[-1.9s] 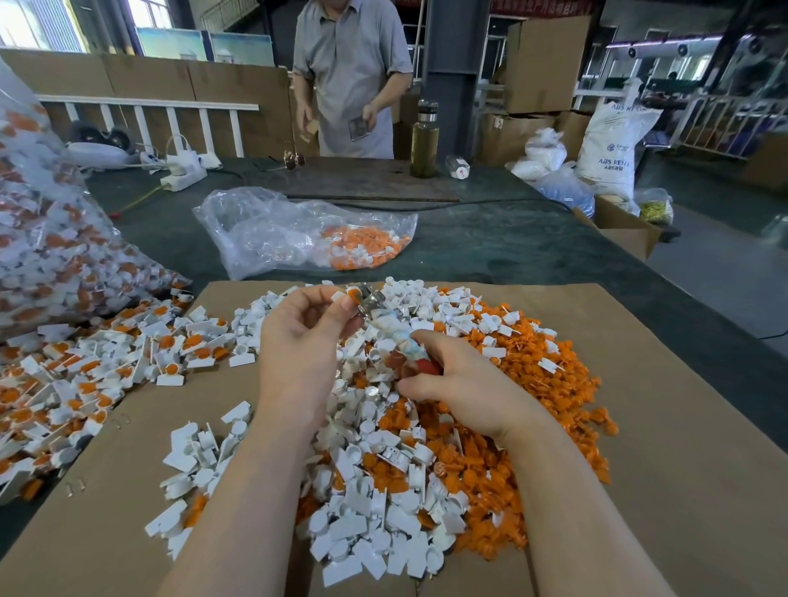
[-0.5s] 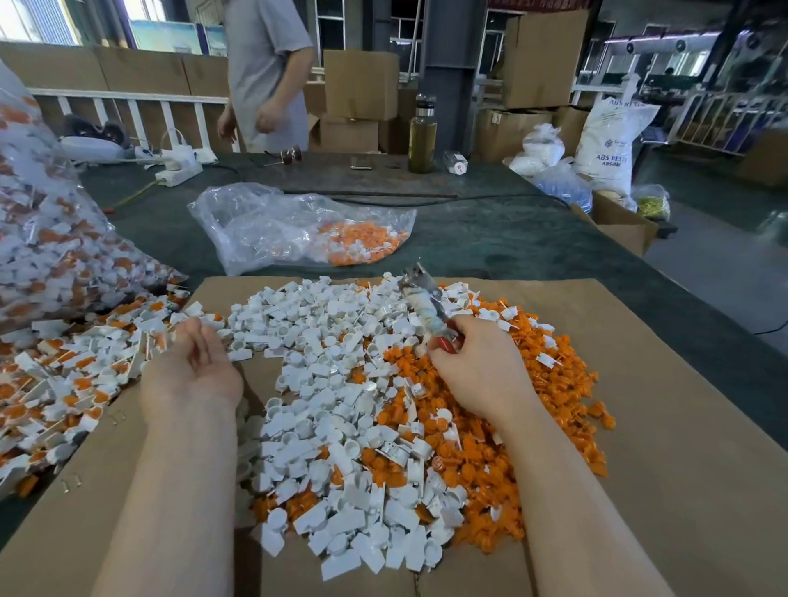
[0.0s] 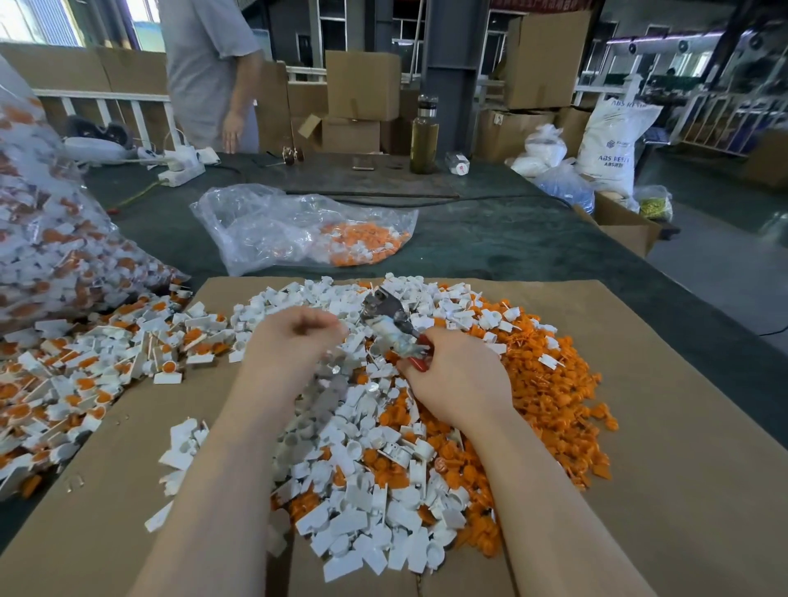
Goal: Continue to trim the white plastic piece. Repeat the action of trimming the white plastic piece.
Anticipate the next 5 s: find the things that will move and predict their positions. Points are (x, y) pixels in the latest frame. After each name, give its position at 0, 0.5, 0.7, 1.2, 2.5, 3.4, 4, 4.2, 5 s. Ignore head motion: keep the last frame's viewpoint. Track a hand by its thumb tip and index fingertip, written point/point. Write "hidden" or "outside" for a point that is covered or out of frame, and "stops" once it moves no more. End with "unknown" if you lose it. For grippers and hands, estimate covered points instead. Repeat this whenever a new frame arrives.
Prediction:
red-handled pliers wrapped in tape: (394, 332) (411, 320) (423, 308) (420, 290) (412, 289) (398, 325) (390, 327) (387, 329) (439, 308)
white plastic piece with orange insert: hidden hidden hidden (383, 335) (391, 315) (349, 290) (342, 290) (341, 292) hidden
left hand: (344, 323)/(338, 320) (395, 368)/(376, 359) (388, 374)/(374, 364) (387, 333)/(387, 333) (404, 311)/(394, 315) (352, 295)/(354, 293) (348, 295)/(347, 292) (348, 298)/(345, 294) (175, 330)/(179, 324)
right hand: (396, 351)/(416, 355) (413, 340)/(427, 344) (419, 331)/(431, 339) (414, 323)/(418, 313) (408, 326)/(409, 312) (393, 376)/(393, 356) (397, 370)/(389, 371) (394, 370)/(387, 370) (436, 335)/(445, 344)

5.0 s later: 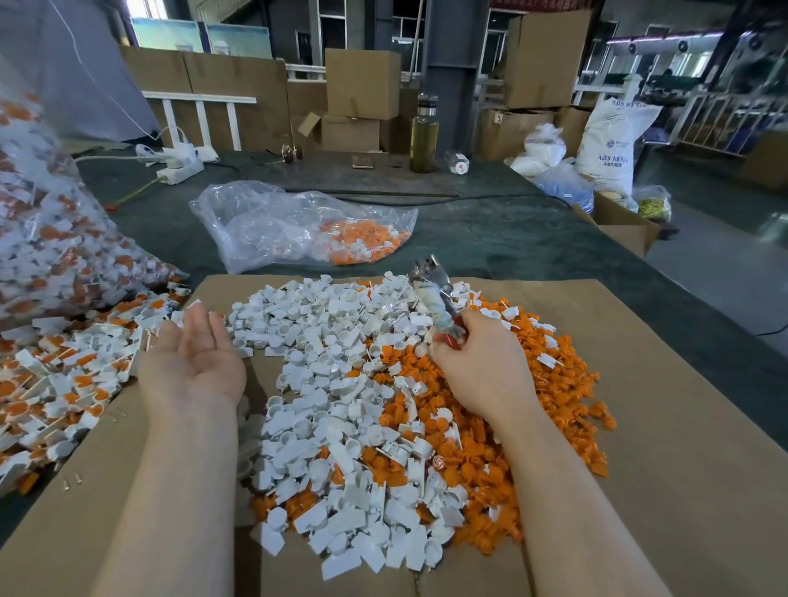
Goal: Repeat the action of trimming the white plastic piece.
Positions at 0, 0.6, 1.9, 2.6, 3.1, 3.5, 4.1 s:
red-handled pliers wrapped in tape: (438, 305) (416, 339) (441, 277) (435, 277) (424, 279) (419, 290) (404, 324)
white plastic piece with orange insert: hidden hidden (379, 317) (397, 308) (397, 308) (376, 302) (355, 289)
left hand: (173, 327)/(177, 320) (346, 340)/(351, 329) (389, 317)/(381, 316) (401, 317)/(395, 310) (404, 312)/(394, 305) (382, 303)/(376, 301) (359, 294)/(358, 290)
right hand: (435, 333)/(445, 342) (428, 364)/(436, 355) (417, 308)/(424, 308) (410, 306)/(421, 303) (408, 312)/(415, 304) (407, 332)/(405, 318) (398, 376)/(393, 356)

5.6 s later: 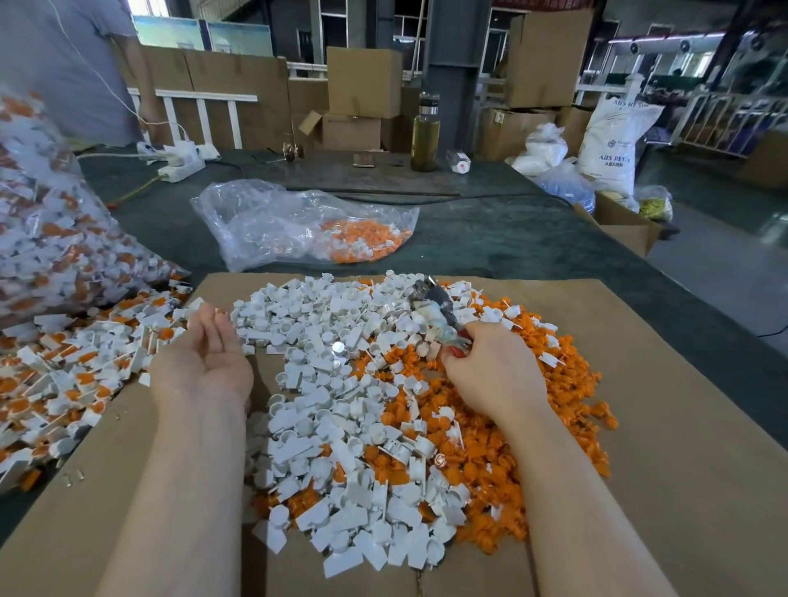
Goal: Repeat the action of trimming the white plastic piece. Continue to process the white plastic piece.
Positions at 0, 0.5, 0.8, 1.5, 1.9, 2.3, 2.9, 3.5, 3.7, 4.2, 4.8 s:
red-handled pliers wrapped in tape: (440, 320) (414, 345) (412, 341) (426, 306) (431, 284) (431, 275) (440, 274) (424, 278) (419, 283) (420, 297) (401, 321)
white plastic piece with orange insert: hidden hidden hidden (366, 315) (373, 307) (388, 316) (403, 310) (397, 311) (390, 311) (370, 295) (355, 286)
left hand: (205, 321)/(198, 320) (328, 319)/(325, 310) (343, 348)/(337, 331) (357, 308)/(371, 302) (387, 310)/(384, 302) (391, 318)/(391, 322) (405, 314)/(402, 308) (405, 308)/(397, 311) (393, 307)/(387, 307) (372, 297)/(371, 292) (358, 291)/(360, 287)
right hand: (442, 342)/(455, 351) (424, 368)/(431, 365) (419, 367)/(431, 356) (419, 331)/(434, 335) (411, 315)/(419, 313) (407, 312)/(417, 294) (411, 311)/(427, 293) (414, 321)/(419, 300) (413, 325)/(411, 306) (406, 340)/(410, 332) (400, 371)/(394, 360)

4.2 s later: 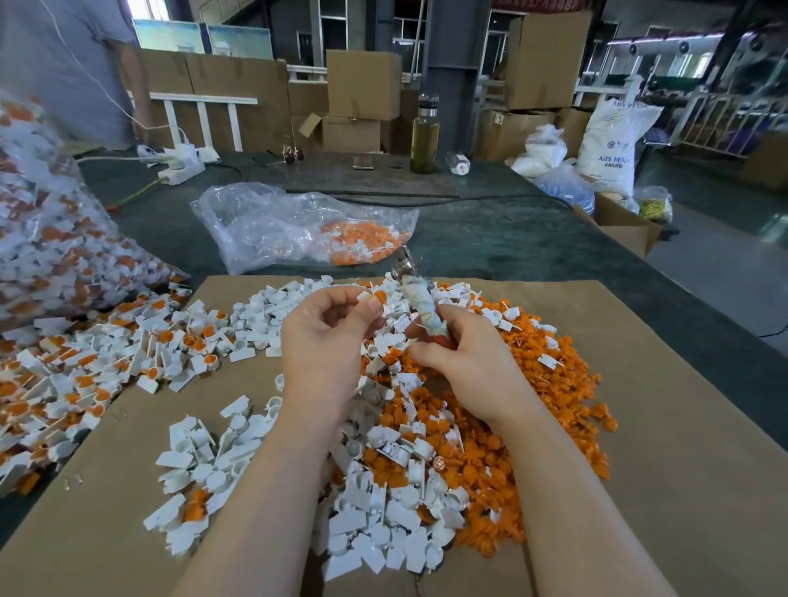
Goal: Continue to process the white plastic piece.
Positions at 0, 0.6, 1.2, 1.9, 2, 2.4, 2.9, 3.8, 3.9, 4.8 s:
red-handled pliers wrapped in tape: (420, 299) (400, 323) (399, 321) (434, 321) (420, 329) (404, 343) (399, 348) (420, 296) (421, 296) (435, 281)
white plastic piece with orange insert: (369, 297) (355, 288) (326, 288) hidden hidden hidden hidden hidden hidden hidden
white plastic piece with orange insert: hidden hidden hidden hidden hidden hidden hidden (382, 320) (384, 320) (397, 312)
left hand: (372, 299)/(370, 294) (358, 293)/(359, 290) (330, 295)/(330, 291) (190, 325)/(183, 320) (191, 324)/(182, 318) (293, 312)/(290, 303) (347, 355)/(335, 353) (395, 324)/(389, 321) (396, 324)/(390, 319) (403, 321)/(395, 319)
right hand: (406, 341)/(409, 334) (400, 373)/(394, 362) (402, 361)/(399, 361) (437, 348)/(449, 359) (432, 355)/(442, 362) (417, 366)/(422, 358) (415, 371)/(419, 363) (409, 333)/(412, 335) (408, 332)/(412, 335) (412, 310)/(422, 307)

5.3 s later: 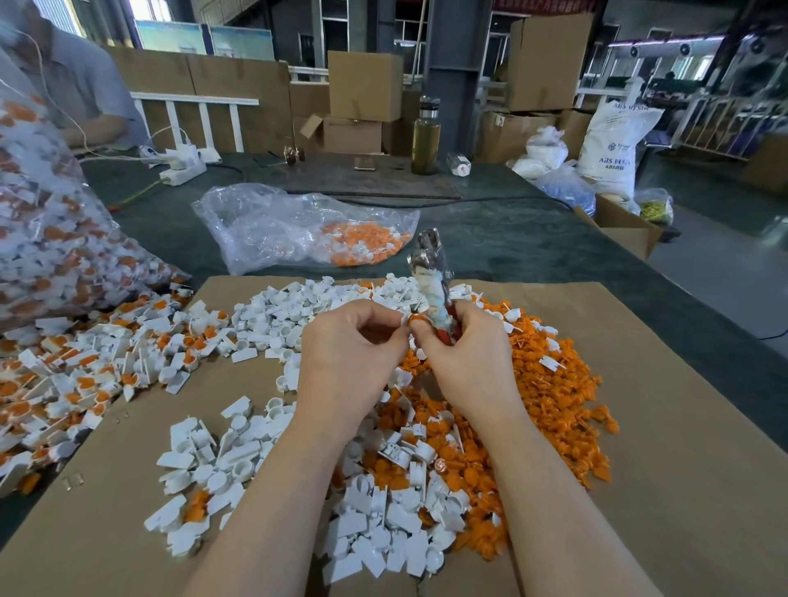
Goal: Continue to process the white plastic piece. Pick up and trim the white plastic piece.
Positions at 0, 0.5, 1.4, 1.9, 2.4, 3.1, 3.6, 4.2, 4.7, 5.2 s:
red-handled pliers wrapped in tape: (432, 286) (421, 291) (400, 325) (398, 328) (403, 320) (435, 317) (397, 330) (437, 288) (444, 299) (452, 300)
white plastic piece with orange insert: (405, 320) (396, 319) (353, 291) (351, 291) (301, 287) hidden hidden hidden hidden hidden
left hand: (408, 324)/(410, 323) (400, 315)/(393, 319) (355, 297)/(359, 301) (356, 299)/(360, 300) (309, 295)/(311, 291) (241, 290)/(233, 288) (409, 314)/(398, 317) (435, 393)/(434, 361) (459, 425)/(454, 391) (416, 388)/(399, 345)
right hand: (411, 316)/(425, 325) (412, 333)/(412, 332) (392, 373)/(394, 361) (398, 372)/(390, 373) (401, 360)/(402, 359) (432, 344)/(445, 353) (403, 370)/(413, 345) (447, 323)/(454, 320) (450, 341)/(450, 344) (450, 343)/(448, 351)

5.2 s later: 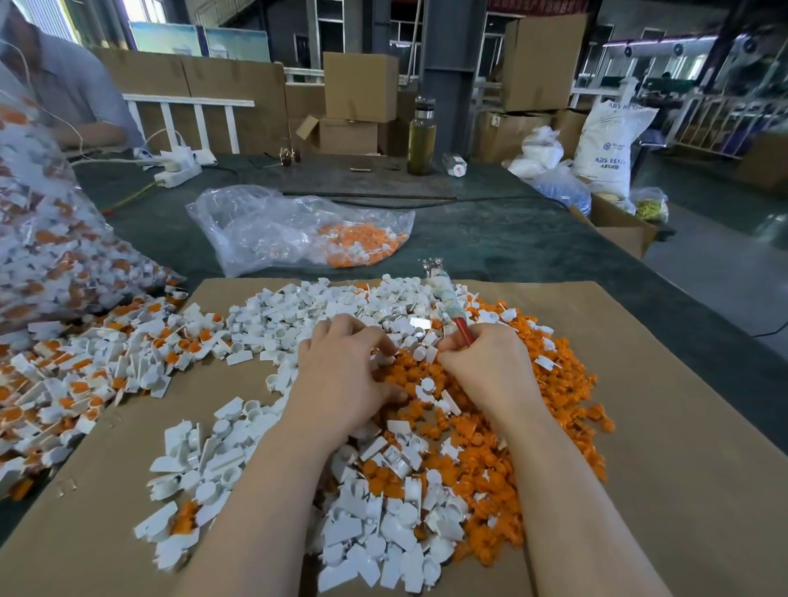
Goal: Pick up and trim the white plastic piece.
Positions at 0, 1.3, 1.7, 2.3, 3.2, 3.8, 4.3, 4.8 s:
red-handled pliers wrapped in tape: (447, 300) (435, 281) (451, 276) (449, 272) (427, 269) (432, 265) (415, 274) (409, 291)
white plastic piece with orange insert: hidden hidden (372, 359) (388, 326) (384, 317) (398, 318) (386, 315) (356, 299)
left hand: (411, 388)/(395, 346) (379, 317)/(373, 307) (386, 355)/(364, 351) (400, 333)/(383, 324) (388, 327)/(380, 314) (402, 317)/(401, 308) (391, 313)/(385, 303) (362, 304)/(356, 295)
right hand: (445, 343)/(443, 350) (405, 323)/(411, 332) (418, 317)/(421, 326) (414, 311)/(418, 324) (409, 315)/(416, 334) (410, 314)/(414, 330) (403, 318)/(402, 331) (400, 348)/(396, 341)

